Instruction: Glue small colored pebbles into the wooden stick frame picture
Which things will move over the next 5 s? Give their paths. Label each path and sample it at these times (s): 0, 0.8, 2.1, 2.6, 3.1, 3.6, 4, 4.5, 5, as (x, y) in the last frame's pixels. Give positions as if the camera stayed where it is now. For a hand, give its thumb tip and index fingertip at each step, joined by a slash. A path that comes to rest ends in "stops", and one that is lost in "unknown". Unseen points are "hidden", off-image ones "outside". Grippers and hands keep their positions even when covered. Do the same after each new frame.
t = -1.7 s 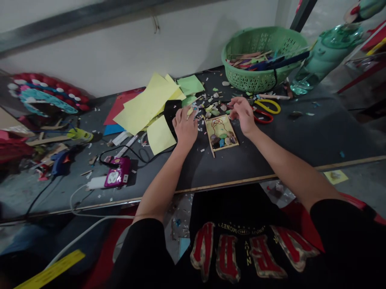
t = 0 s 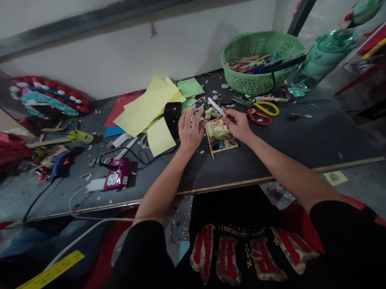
white tape roll: (216, 106) (214, 124) (213, 126) (216, 128) (218, 130) (206, 125) (203, 121) (201, 119) (194, 118)
left hand: (205, 122)/(203, 111) (209, 124)/(210, 118) (210, 135)/(214, 131) (206, 133)/(209, 129) (216, 132)/(216, 134) (213, 129)/(211, 130) (214, 129)/(211, 131) (212, 129)/(211, 127) (205, 123)/(203, 116)
right hand: (222, 118)/(219, 118) (217, 129)/(212, 125) (222, 127)/(220, 131) (224, 126)/(221, 132) (224, 125)/(219, 128) (216, 127)/(212, 124) (216, 126)/(217, 127) (220, 116)/(219, 119) (218, 122)/(214, 121)

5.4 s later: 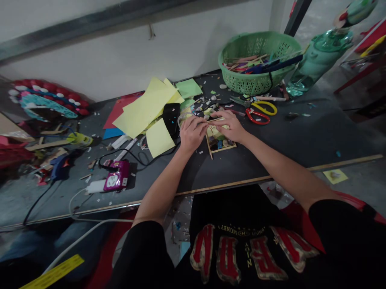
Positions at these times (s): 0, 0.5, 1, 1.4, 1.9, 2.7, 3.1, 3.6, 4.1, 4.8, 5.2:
left hand: (208, 126)/(208, 126) (209, 127)/(208, 128) (209, 126)/(211, 120) (212, 128)/(212, 119) (212, 127)/(213, 122) (210, 127)/(214, 125) (211, 126)/(211, 125) (211, 126)/(213, 123) (195, 119)/(196, 115) (195, 120)/(198, 120) (197, 121)/(200, 120)
right hand: (215, 127)/(208, 125) (214, 125)/(212, 121) (216, 122)/(216, 123) (216, 123)/(215, 124) (216, 125)/(214, 123) (214, 125)/(211, 125) (215, 124)/(210, 124) (214, 123)/(214, 125) (225, 112)/(223, 95) (213, 107)/(206, 101) (212, 108)/(211, 92)

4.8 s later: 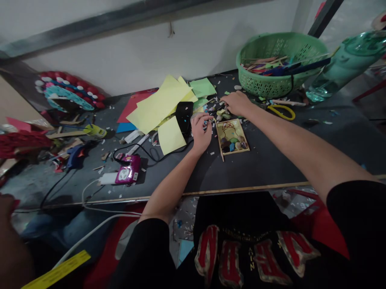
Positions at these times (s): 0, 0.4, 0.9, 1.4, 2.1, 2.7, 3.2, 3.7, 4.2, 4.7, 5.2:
left hand: (210, 120)/(212, 119) (211, 121)/(214, 120) (230, 133)/(232, 128) (227, 131)/(229, 127) stops
right hand: (226, 107)/(220, 101) (227, 108)/(227, 92) (230, 133)/(228, 118) (229, 131)/(229, 118) (230, 132)/(231, 115) (230, 133)/(228, 115) (230, 134)/(228, 116) (230, 135)/(227, 116) (230, 135)/(227, 116) (232, 130)/(230, 113) (231, 132)/(228, 113)

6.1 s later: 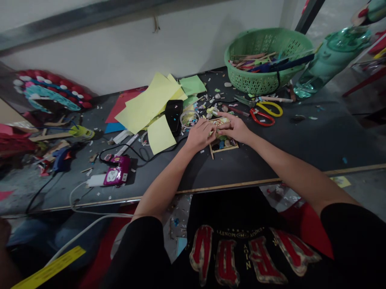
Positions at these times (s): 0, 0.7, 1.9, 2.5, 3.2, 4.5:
left hand: (214, 131)/(214, 132) (212, 130)/(213, 130) (215, 131)/(215, 131) (213, 131)/(214, 132) (216, 126)/(216, 121) (212, 124)/(203, 128)
right hand: (217, 134)/(215, 115) (216, 132)/(215, 114) (218, 134)/(216, 112) (217, 132)/(218, 109) (220, 124)/(223, 105) (224, 119)/(224, 104)

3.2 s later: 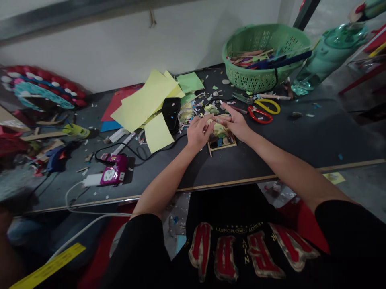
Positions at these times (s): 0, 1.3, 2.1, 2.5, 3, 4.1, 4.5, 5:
left hand: (214, 123)/(214, 118) (210, 121)/(201, 126) (205, 117)/(204, 120) (206, 117)/(207, 118) (209, 121)/(202, 126) (207, 120)/(206, 113) (207, 121)/(202, 119) (193, 116)/(192, 117)

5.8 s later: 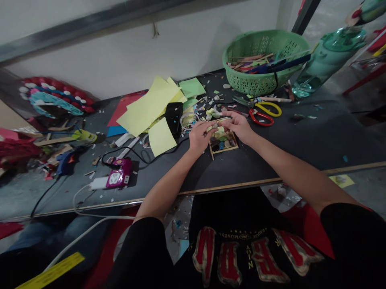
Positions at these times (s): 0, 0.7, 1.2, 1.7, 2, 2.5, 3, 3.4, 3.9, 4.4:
right hand: (221, 123)/(220, 116) (217, 127)/(217, 128) (217, 126)/(217, 128) (217, 128)/(217, 128) (217, 130)/(219, 130) (218, 129)/(218, 130) (217, 128)/(218, 129) (221, 123)/(220, 119) (218, 130)/(220, 122) (218, 130)/(220, 125)

